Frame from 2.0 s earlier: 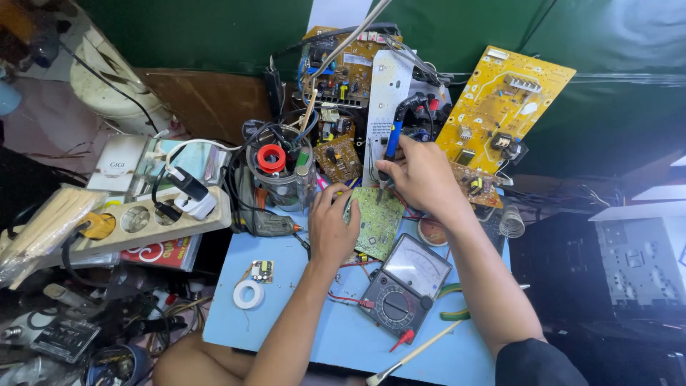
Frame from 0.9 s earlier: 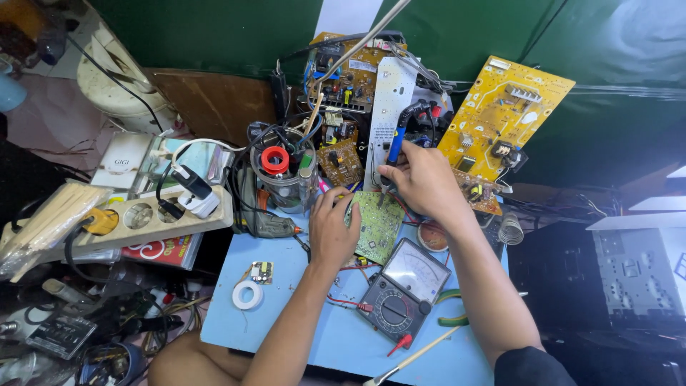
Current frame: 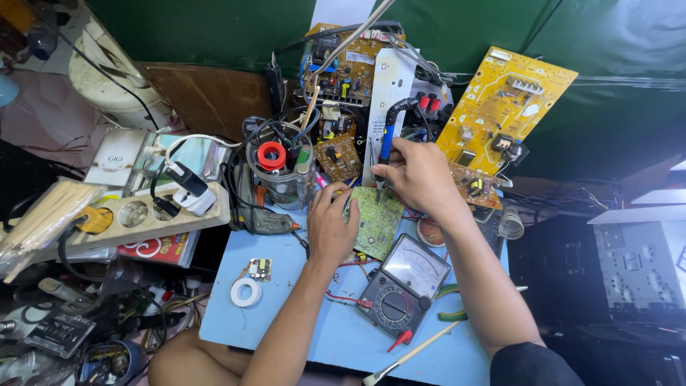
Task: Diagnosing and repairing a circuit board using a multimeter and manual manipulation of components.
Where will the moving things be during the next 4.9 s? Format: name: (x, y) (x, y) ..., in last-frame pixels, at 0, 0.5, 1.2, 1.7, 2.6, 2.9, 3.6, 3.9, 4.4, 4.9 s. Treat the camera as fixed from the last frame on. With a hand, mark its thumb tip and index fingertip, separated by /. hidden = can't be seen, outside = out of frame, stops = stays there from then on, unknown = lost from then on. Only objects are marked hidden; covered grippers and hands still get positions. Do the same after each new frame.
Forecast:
blue soldering iron: (386, 150) (390, 154) (388, 156) (387, 154) (390, 146) (388, 144) (391, 150) (401, 150) (396, 150) (396, 144)
left hand: (352, 199)/(352, 193) (353, 199)/(352, 193) (352, 199)/(352, 193) (352, 198)/(351, 194) (387, 152)/(384, 142) (389, 149)/(388, 138) (394, 155)/(388, 148) (388, 164)/(390, 147) (374, 220)/(376, 197) (388, 249)/(369, 183)
right hand: (372, 170)/(388, 164) (378, 176)/(387, 164) (378, 180)/(384, 166) (373, 178)/(389, 169) (381, 172)/(394, 166) (383, 170)/(394, 166) (386, 173)/(399, 169) (389, 167)/(405, 164) (381, 171)/(401, 166) (380, 170)/(396, 163)

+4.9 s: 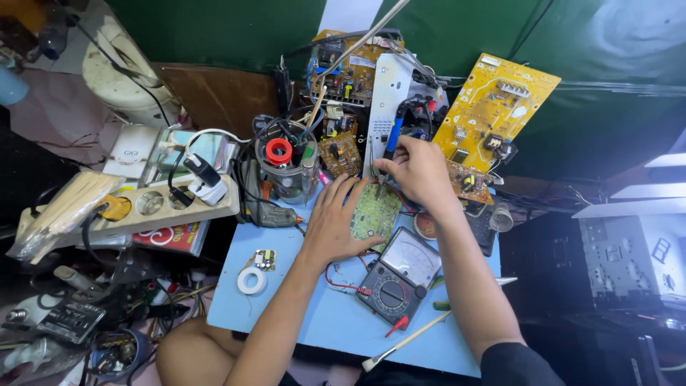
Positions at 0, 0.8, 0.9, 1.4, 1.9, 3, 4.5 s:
left hand: (384, 241)/(366, 179) (360, 206)/(351, 188) (357, 205)/(351, 187) (352, 203)/(350, 191) stops
right hand: (377, 167)/(391, 161) (370, 170)/(378, 156) (370, 169)/(377, 155) (373, 170)/(383, 160) (377, 178)/(391, 168) (378, 172)/(384, 162) (375, 168)/(391, 162)

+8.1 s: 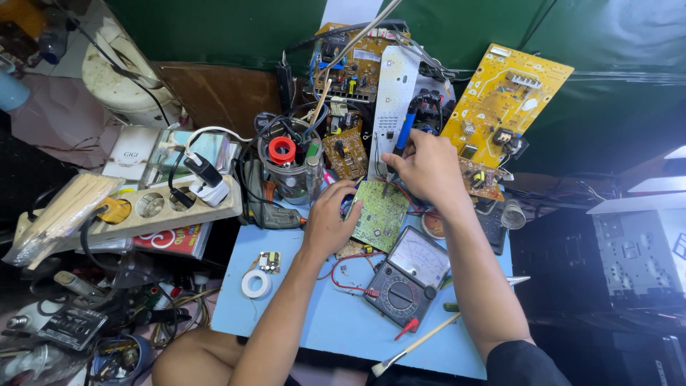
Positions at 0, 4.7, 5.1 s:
left hand: (359, 200)/(357, 192) (409, 266)/(411, 265) (371, 198)/(380, 187)

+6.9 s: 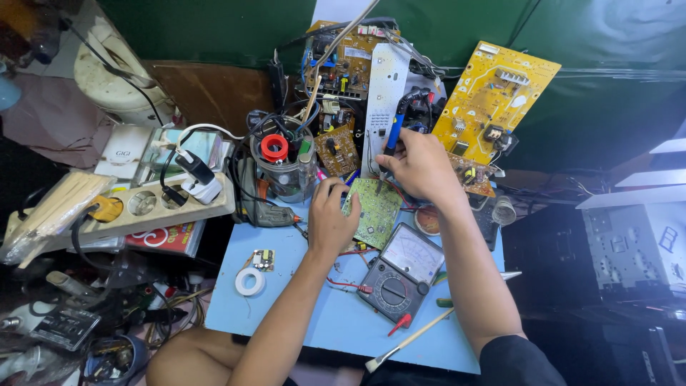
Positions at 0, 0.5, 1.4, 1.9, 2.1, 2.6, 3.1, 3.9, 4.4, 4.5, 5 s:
blue soldering iron: (393, 139) (390, 143) (394, 140) (391, 140) (390, 141) (387, 142) (385, 142) (385, 140) (384, 141) stops

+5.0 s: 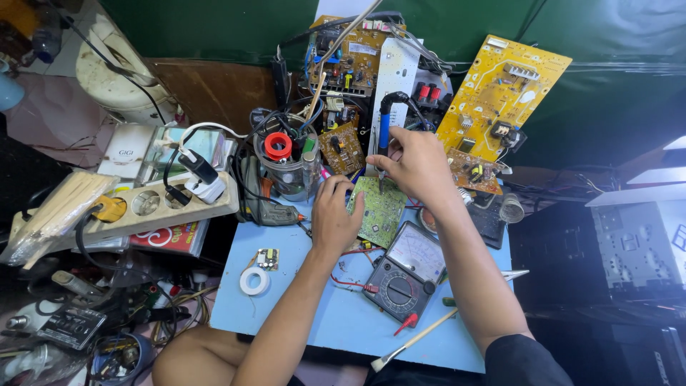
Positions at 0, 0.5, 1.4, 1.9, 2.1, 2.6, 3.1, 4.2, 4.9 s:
blue soldering iron: (384, 139) (383, 140) (379, 145) (382, 146) (384, 147) (385, 149) (379, 161) (391, 140) (391, 138)
right hand: (371, 161)/(390, 156) (370, 161)/(390, 157) (367, 171)/(383, 158) (371, 172)/(383, 162) (371, 174)/(385, 164) (372, 176)/(387, 166) (376, 180)/(380, 165) (381, 164)/(390, 154) (382, 161)/(392, 155)

